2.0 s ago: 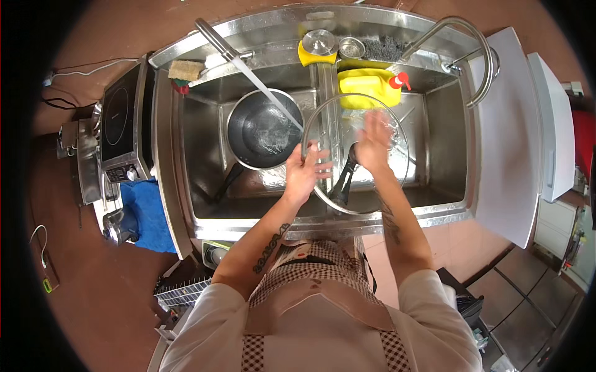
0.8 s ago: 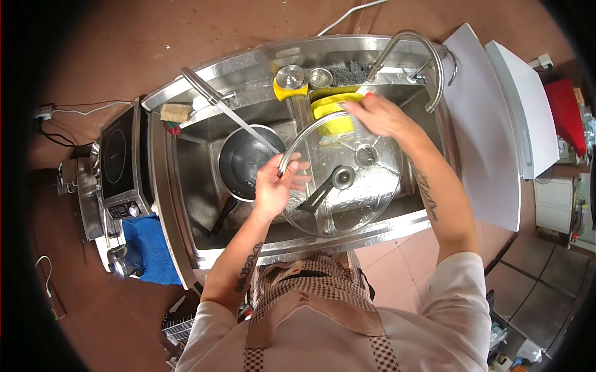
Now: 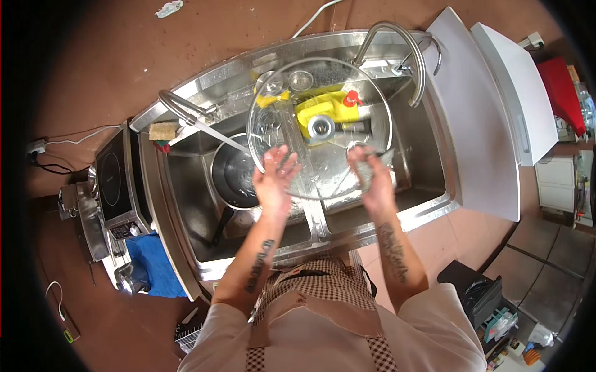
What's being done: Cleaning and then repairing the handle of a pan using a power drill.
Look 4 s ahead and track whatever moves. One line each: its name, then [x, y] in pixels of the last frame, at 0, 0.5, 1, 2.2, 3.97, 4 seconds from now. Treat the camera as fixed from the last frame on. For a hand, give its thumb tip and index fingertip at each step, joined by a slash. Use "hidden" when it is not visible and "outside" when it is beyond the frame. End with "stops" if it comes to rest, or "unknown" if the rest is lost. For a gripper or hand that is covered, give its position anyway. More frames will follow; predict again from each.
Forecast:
glass lid with black handle: [320, 128] [330, 133] [345, 153] [336, 162] stops
gray scouring cloth: [369, 167] [360, 189] [324, 165] [411, 146] [299, 167] [297, 183]
left hand: [270, 156]/[279, 151] [302, 170]/[299, 161] [305, 161]/[305, 153] [281, 172]/[289, 169] [300, 178]/[307, 158] [289, 174]/[300, 157]
right hand: [366, 158]/[363, 151] [361, 177]/[360, 171] [334, 176]/[344, 147] [413, 140]/[412, 133] [311, 166]/[319, 134] [308, 189]/[311, 153]

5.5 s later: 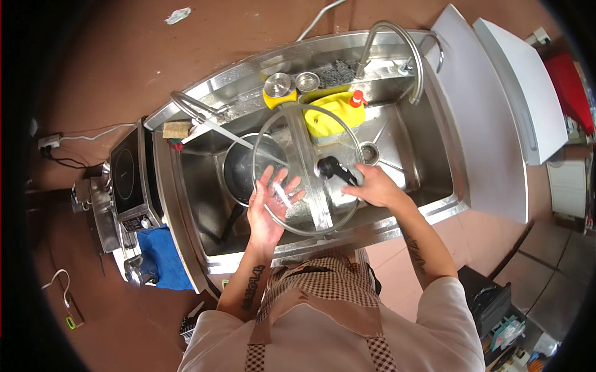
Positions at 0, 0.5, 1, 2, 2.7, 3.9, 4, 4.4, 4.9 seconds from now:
glass lid with black handle: [308, 169] [263, 207] [275, 161] [265, 140] [223, 159] [261, 163] [256, 165] [274, 141] [246, 159]
gray scouring cloth: [357, 177] [298, 121] hidden hidden hidden hidden hidden [288, 139] [288, 139]
left hand: [254, 183]/[272, 168] [205, 232]/[216, 219] [219, 185]/[228, 184] [268, 155]/[279, 155] [179, 209]/[191, 198] [198, 185]/[190, 166] [200, 187]/[192, 174] [235, 183]/[239, 176] [207, 212]/[192, 190]
right hand: [347, 183]/[356, 165] [297, 142]/[297, 125] [288, 144]/[282, 149] [306, 125]/[293, 143] [233, 116]/[241, 130] [294, 147]/[292, 151] [286, 147]/[280, 144] [286, 153]/[287, 124] [279, 151]/[279, 150]

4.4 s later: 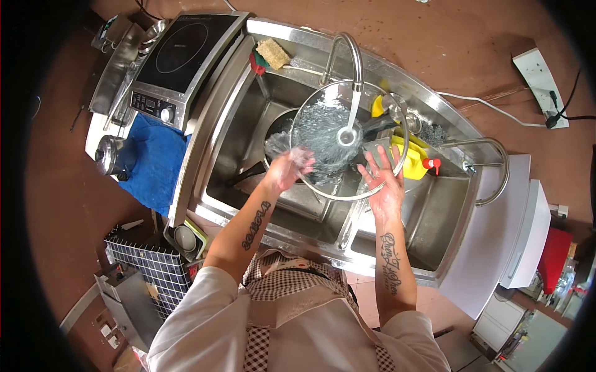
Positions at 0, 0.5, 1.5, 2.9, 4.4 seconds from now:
glass lid with black handle: [348, 139] [312, 133] [264, 163] [133, 156] [126, 146]
gray scouring cloth: [377, 152] [377, 152] [377, 152] [377, 152] [362, 138]
left hand: [299, 149]/[303, 145] [272, 160]/[269, 126] [238, 164]/[253, 151] [108, 154]/[108, 142] [249, 176]/[246, 167]
right hand: [384, 171]/[396, 148] [357, 154]/[353, 152] [328, 191]/[326, 185] [311, 197]/[313, 183] [364, 130]/[365, 133]

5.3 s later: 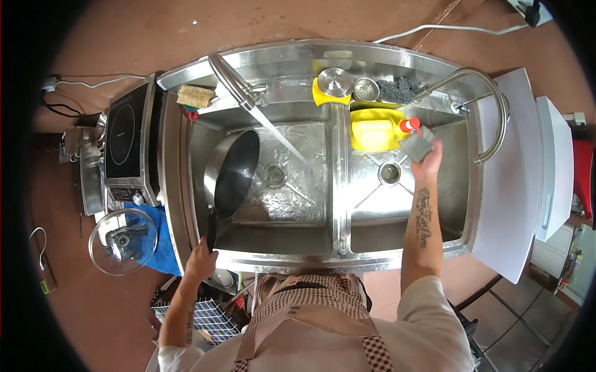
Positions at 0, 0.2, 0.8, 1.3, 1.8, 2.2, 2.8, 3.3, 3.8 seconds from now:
black frying pan: [234, 174] [242, 179] [245, 215] [212, 225] [217, 221] [216, 219] [217, 220] [215, 219] [224, 212]
gray scouring cloth: [417, 145] [422, 138] [418, 156] [238, 211] [256, 234] [230, 242] [288, 224] [297, 234] [425, 139]
left hand: [217, 253]/[210, 241] [219, 267]/[212, 256] [245, 298]/[246, 292] [239, 295]/[242, 294] [237, 294]/[240, 291] [239, 288]/[241, 285] [239, 293]/[241, 289] [236, 287]/[238, 283] [234, 290]/[236, 284]
right hand: [434, 140]/[427, 132] [423, 125]/[420, 123] [422, 143]/[416, 138] [255, 215]/[249, 205] [262, 225]/[258, 219] [236, 234]/[237, 228] [290, 225]/[282, 215] [305, 234]/[297, 226] [434, 133]/[427, 126]

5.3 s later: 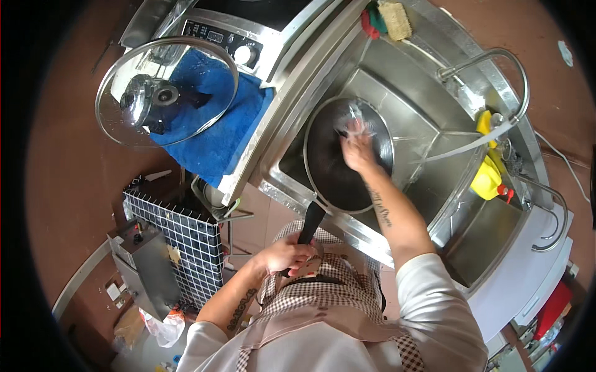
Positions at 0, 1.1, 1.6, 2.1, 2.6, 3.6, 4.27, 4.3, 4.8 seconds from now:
black frying pan: [349, 154] [349, 158] [351, 157] [344, 139] [371, 156] [353, 160] [340, 158] [343, 159] [375, 147]
gray scouring cloth: [354, 121] [321, 112] [366, 112] [345, 198] [342, 93] [355, 124] [306, 188] [317, 194] [348, 176]
left hand: [313, 251]/[313, 246] [308, 256]/[308, 251] [299, 256]/[297, 248] [308, 245]/[306, 238] [314, 256]/[313, 248] [312, 252]/[311, 246] [311, 244]/[311, 242] [312, 242]/[313, 240] [339, 216]/[337, 217]
right hand: [341, 147]/[346, 133] [326, 123]/[323, 112] [363, 114]/[365, 110] [352, 193]/[347, 189] [350, 117]/[343, 92] [348, 145]/[355, 127] [315, 184]/[307, 179] [324, 196]/[320, 189] [354, 191]/[352, 174]

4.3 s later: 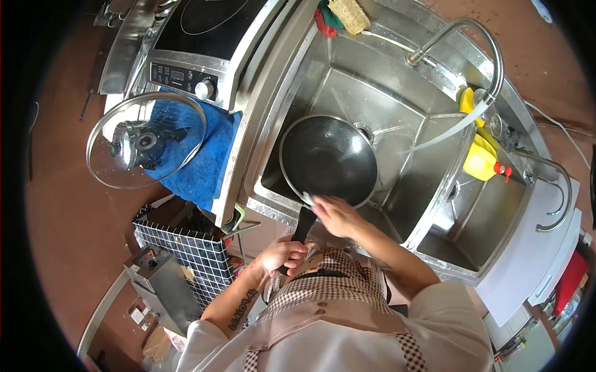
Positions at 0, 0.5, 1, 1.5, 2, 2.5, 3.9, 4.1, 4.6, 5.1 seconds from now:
black frying pan: [329, 163] [356, 149] [335, 161] [346, 146] [349, 123] [369, 148] [397, 136] [397, 137] [420, 111] [434, 104]
gray scouring cloth: [309, 199] [339, 181] [339, 183] [345, 196] [344, 200] [343, 205] [462, 140] [464, 136] [486, 138] hidden
left hand: [306, 248]/[307, 246] [324, 224]/[323, 225] [338, 221]/[344, 225] [342, 193]/[330, 174] [349, 145]/[322, 102] [337, 167]/[367, 179] [375, 208]/[374, 204] [377, 206]/[376, 202] [444, 108]/[443, 112] [481, 101]/[476, 104]
right hand: [316, 201]/[312, 193] [343, 193]/[338, 177] [340, 210]/[337, 194] [335, 203]/[338, 179] [300, 169]/[296, 149] [336, 215]/[344, 188] [457, 147]/[473, 138] [455, 143]/[470, 131] [452, 87]/[444, 98] [490, 108]/[474, 101]

